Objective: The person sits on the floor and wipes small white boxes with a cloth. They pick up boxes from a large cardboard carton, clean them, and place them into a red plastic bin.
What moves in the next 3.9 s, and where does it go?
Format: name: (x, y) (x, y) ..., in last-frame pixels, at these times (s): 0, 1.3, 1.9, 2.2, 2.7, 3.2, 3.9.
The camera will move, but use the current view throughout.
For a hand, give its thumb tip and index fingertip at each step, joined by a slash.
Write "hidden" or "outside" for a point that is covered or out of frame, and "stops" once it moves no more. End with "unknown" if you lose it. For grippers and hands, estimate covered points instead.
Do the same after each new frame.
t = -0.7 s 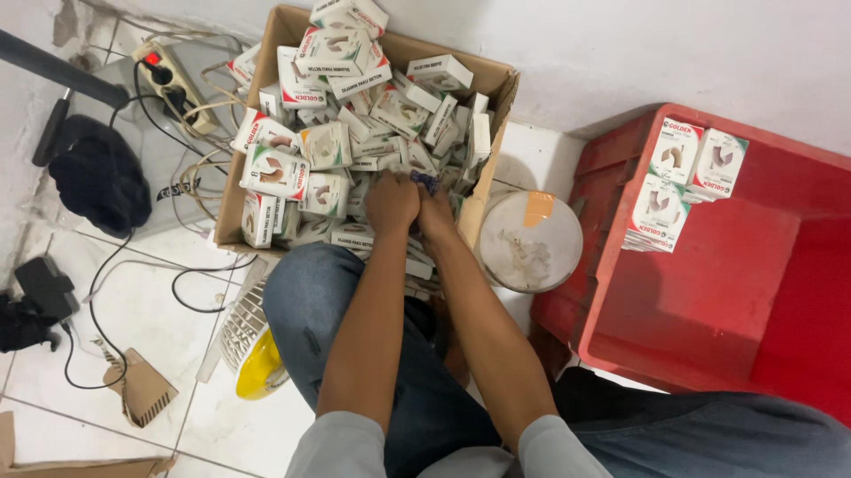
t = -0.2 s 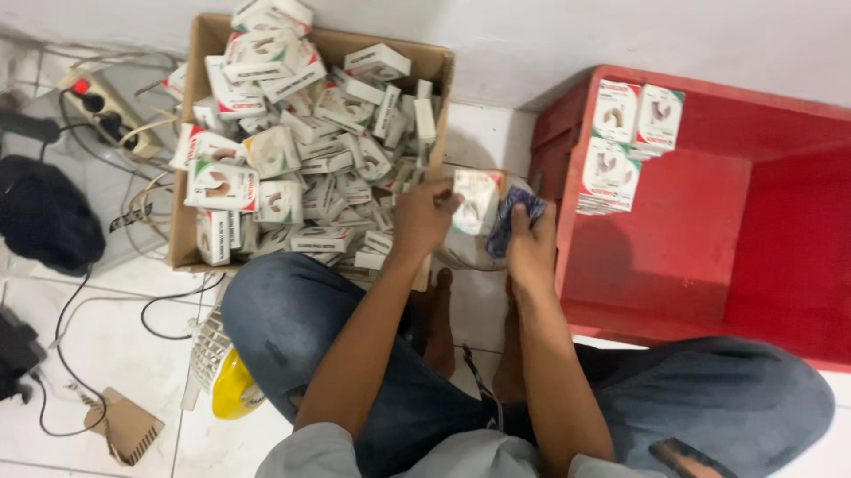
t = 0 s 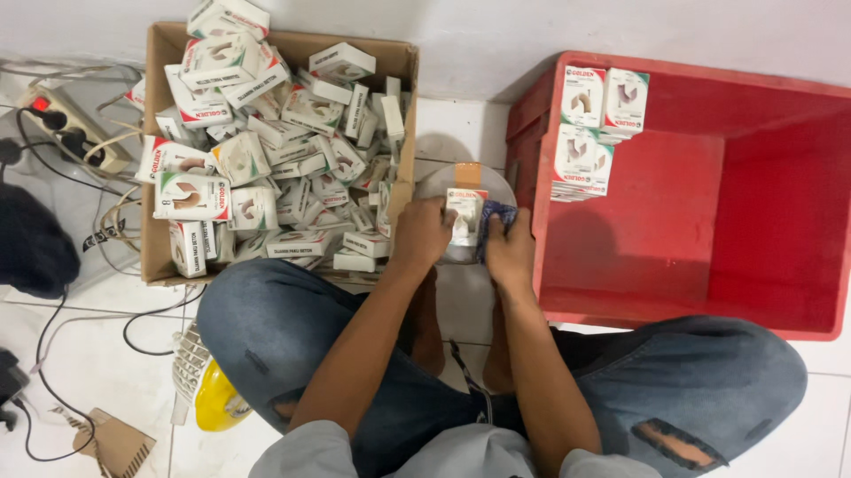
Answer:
dark blue cloth: (495, 220) (488, 208) (462, 201) (487, 207) (487, 201) (482, 204) (493, 219)
left hand: (454, 214)/(446, 215) (461, 250)/(450, 189) (456, 238)/(447, 192) (459, 251)/(448, 192) (457, 251)/(446, 192) (451, 243)/(447, 193) (465, 254)/(461, 183)
right hand: (494, 217)/(502, 222) (485, 212)/(499, 205) (460, 208)/(473, 197) (484, 212)/(499, 205) (483, 203)/(497, 195) (478, 209)/(494, 202) (491, 214)/(501, 222)

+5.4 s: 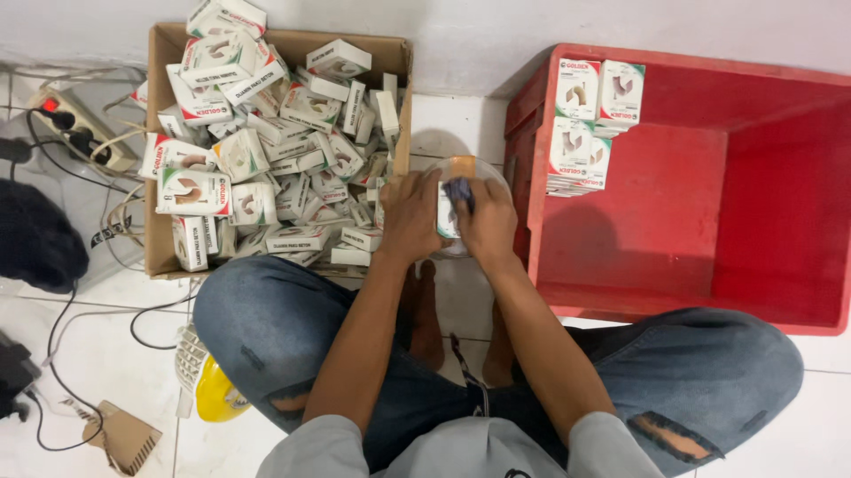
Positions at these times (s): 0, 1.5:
small white printed box: (449, 211) (593, 180)
dark blue cloth: (460, 193) (618, 207)
left hand: (451, 241)/(439, 172) (567, 207)/(576, 164)
right hand: (459, 202)/(467, 186) (622, 203)/(630, 212)

